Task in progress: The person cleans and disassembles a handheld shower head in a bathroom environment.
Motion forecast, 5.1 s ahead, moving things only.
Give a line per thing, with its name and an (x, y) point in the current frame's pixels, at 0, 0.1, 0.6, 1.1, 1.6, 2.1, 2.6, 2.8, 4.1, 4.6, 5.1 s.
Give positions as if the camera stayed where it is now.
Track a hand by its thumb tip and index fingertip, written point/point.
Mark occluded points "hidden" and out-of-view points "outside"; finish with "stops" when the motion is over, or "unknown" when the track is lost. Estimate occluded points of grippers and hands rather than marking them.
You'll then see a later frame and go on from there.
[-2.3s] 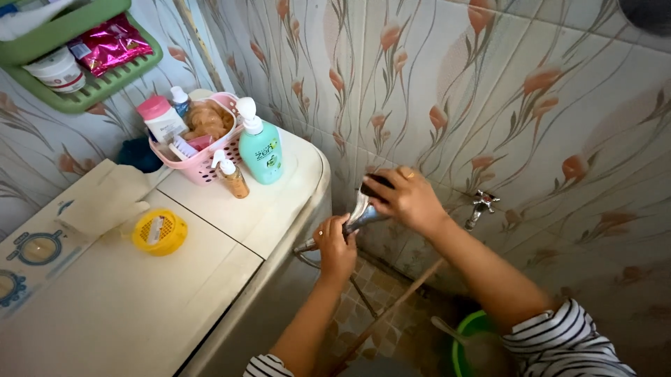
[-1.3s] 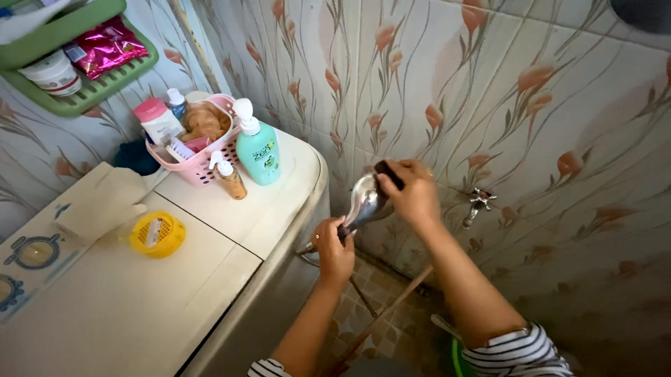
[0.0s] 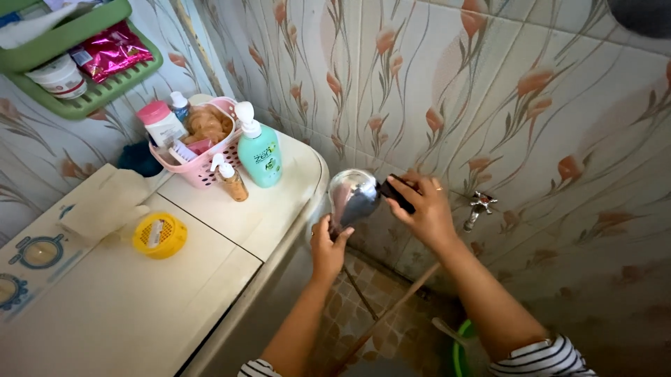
chrome handheld shower head: (351, 199) (354, 200) (354, 199) (341, 208) (320, 225) (318, 234) (338, 221) (334, 215) (340, 211) (318, 200) (327, 206)
small black scrub brush: (397, 194) (399, 190) (402, 194) (370, 192) (325, 194) (302, 202) (323, 188) (344, 173) (329, 176) (355, 175) (342, 173)
left hand: (352, 230)/(332, 216) (355, 232)/(336, 217) (354, 230)/(332, 215) (345, 239)/(324, 226) (326, 251)/(305, 241) (325, 257)/(305, 247) (342, 242)/(321, 233) (340, 242)/(320, 234) (340, 233)/(322, 222) (322, 227)/(307, 217) (327, 231)/(310, 218)
right hand: (388, 202)/(388, 178) (390, 198)/(392, 174) (393, 202)/(392, 178) (364, 202)/(359, 178) (324, 204)/(312, 183) (307, 216)/(289, 197) (327, 199)/(309, 184) (343, 187)/(324, 171) (332, 186)/(317, 169) (352, 179)/(343, 158) (342, 185)/(325, 168)

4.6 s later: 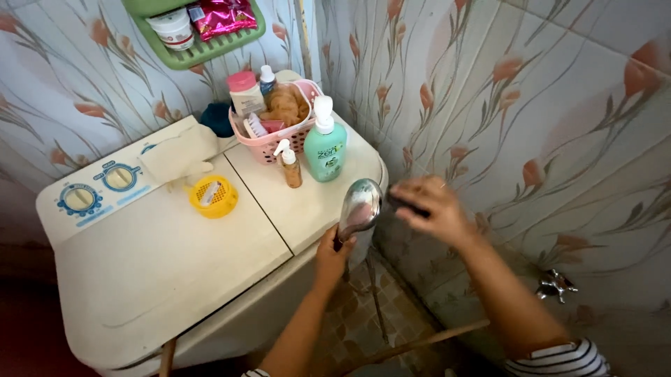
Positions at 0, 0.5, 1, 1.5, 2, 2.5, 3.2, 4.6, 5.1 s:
chrome handheld shower head: (359, 209) (366, 218) (367, 216) (368, 215) (368, 215) (370, 217) (361, 204) (341, 187) (347, 185)
small black scrub brush: (407, 204) (394, 199) (391, 190) (393, 193) (389, 185) (385, 184) (391, 204) (395, 207) (389, 192)
left hand: (354, 238)/(343, 222) (358, 244)/(346, 224) (357, 240)/(346, 221) (358, 239)/(348, 220) (358, 239)/(349, 219) (358, 244)/(347, 224) (358, 231)/(355, 231) (339, 206)/(339, 197) (343, 204)/(356, 203)
right hand: (402, 207)/(399, 182) (389, 210)/(378, 189) (383, 201)/(374, 182) (387, 205)/(377, 185) (382, 201)/(372, 181) (379, 199)/(368, 180) (390, 211)/(395, 186) (398, 202)/(401, 185) (384, 195)/(398, 173)

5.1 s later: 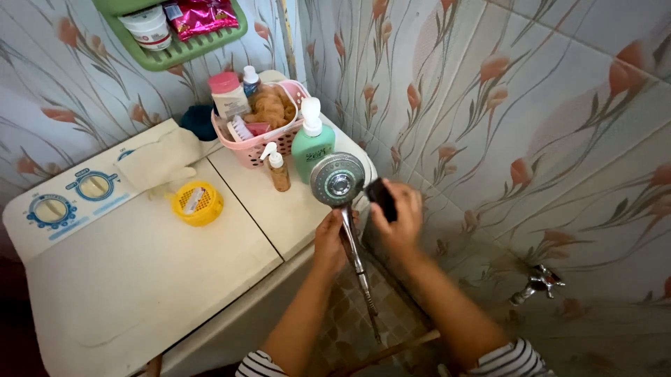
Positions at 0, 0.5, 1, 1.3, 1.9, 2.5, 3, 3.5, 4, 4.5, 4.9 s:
chrome handheld shower head: (340, 192) (343, 195) (343, 196) (345, 198) (338, 201) (331, 211) (334, 209) (337, 210) (333, 212) (335, 205) (334, 211)
small black scrub brush: (382, 199) (373, 189) (373, 189) (361, 203) (366, 198) (356, 203) (365, 191) (367, 187) (357, 197) (347, 220) (384, 197)
left hand: (336, 211)/(349, 210) (340, 215)/(352, 216) (340, 213)/(355, 217) (342, 218)/(351, 218) (336, 220)/(347, 221) (330, 229)/(342, 231) (331, 226)/(343, 229) stops
right hand: (377, 202)/(390, 180) (367, 198)/(368, 175) (367, 199)/(365, 177) (358, 218)/(350, 201) (359, 216)/(354, 195) (354, 216)/(349, 192) (358, 209)/(352, 189) (362, 205)/(353, 185) (355, 220)/(344, 200) (346, 237)/(337, 220) (381, 200)/(389, 181)

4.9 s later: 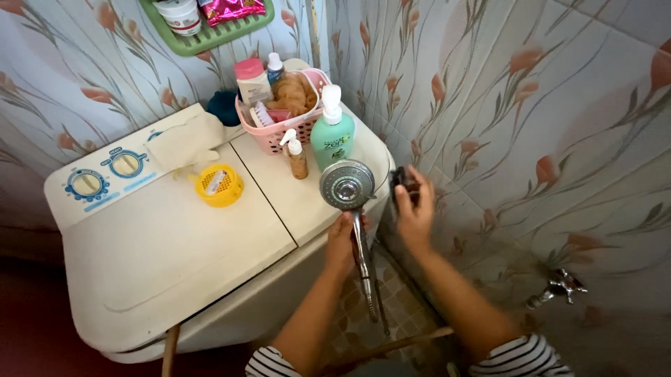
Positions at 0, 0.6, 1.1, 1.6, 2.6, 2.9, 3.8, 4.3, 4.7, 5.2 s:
chrome handheld shower head: (349, 198) (353, 198) (363, 199) (363, 200) (368, 203) (375, 203) (378, 211) (378, 212) (375, 204) (375, 205)
small black scrub brush: (401, 185) (389, 177) (398, 175) (390, 174) (398, 190) (421, 199) (403, 183) (395, 191) (404, 194) (406, 194)
left hand: (347, 214)/(361, 215) (352, 213)/(366, 218) (359, 215)/(371, 218) (360, 216)/(372, 220) (365, 220)/(375, 220) (367, 220)/(377, 220) (373, 226)/(380, 226) (376, 225)/(382, 225) (368, 220)/(376, 223) (369, 221)/(375, 220)
right hand: (398, 188)/(407, 170) (386, 176)/(395, 158) (393, 178)/(403, 158) (384, 181)/(396, 158) (392, 196)/(401, 171) (410, 203)/(422, 180) (395, 193)/(405, 167) (390, 200)/(393, 176) (401, 205)/(399, 183) (400, 204)/(394, 185)

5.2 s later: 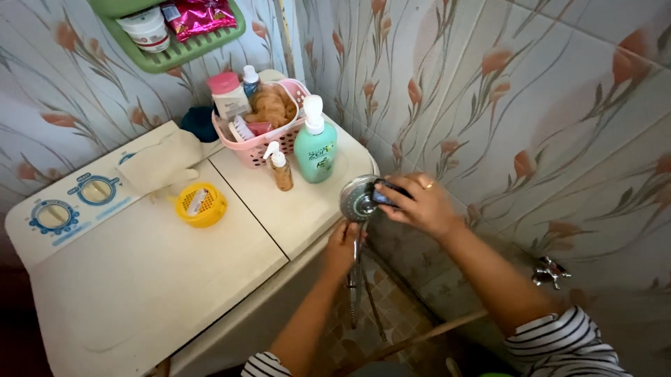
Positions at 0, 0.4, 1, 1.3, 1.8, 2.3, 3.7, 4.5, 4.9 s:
chrome handheld shower head: (360, 207) (359, 208) (359, 204) (363, 192) (366, 192) (364, 206) (359, 205) (358, 203) (353, 204)
small black scrub brush: (389, 194) (387, 191) (384, 183) (352, 218) (352, 215) (359, 196) (379, 184) (381, 195) (378, 188)
left hand: (355, 224)/(362, 222) (353, 224)/(359, 226) (351, 223)/(356, 230) (354, 222)/(355, 220) (354, 226)/(354, 221) (358, 225)/(359, 224) (352, 224)/(349, 218) (351, 226)/(350, 221) (345, 227)/(346, 223)
right hand: (384, 204)/(377, 186) (383, 202)/(372, 186) (377, 197)/(369, 178) (355, 230)/(342, 213) (349, 222)/(345, 201) (355, 204)/(352, 181) (368, 194)/(374, 172) (374, 196)/(385, 174) (364, 197)/(371, 176)

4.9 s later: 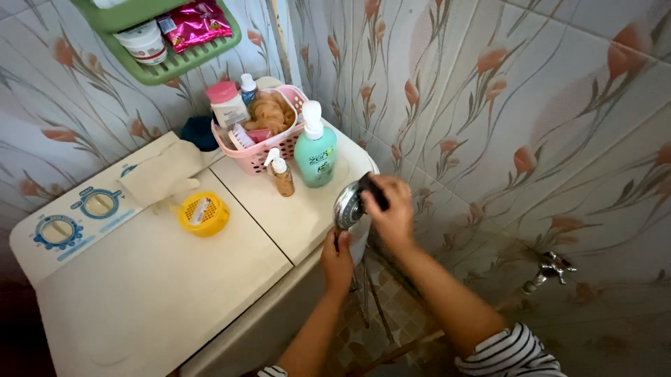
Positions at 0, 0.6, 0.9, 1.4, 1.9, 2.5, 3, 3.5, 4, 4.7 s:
chrome handheld shower head: (350, 209) (337, 229) (333, 230) (336, 228) (337, 230) (343, 227) (341, 229) (341, 214) (341, 209) (362, 199)
small black scrub brush: (373, 193) (369, 204) (363, 221) (369, 205) (369, 203) (371, 203) (380, 215) (389, 243) (399, 276) (405, 256)
left hand: (344, 233)/(345, 228) (345, 240)/(345, 230) (349, 238)/(345, 227) (351, 230)/(347, 222) (349, 230)/(348, 222) (349, 234)/(345, 224) (344, 238)/(340, 227) (345, 230)/(337, 217) (367, 224)/(360, 217) (347, 224)/(355, 212)
right hand: (360, 202)/(365, 181) (358, 211)/(364, 190) (356, 223)/(364, 202) (360, 209)/(367, 189) (360, 204)/(365, 188) (364, 202)/(370, 188) (376, 209)/(381, 195) (406, 227)/(399, 219) (391, 273)/(380, 257) (411, 275)/(395, 250)

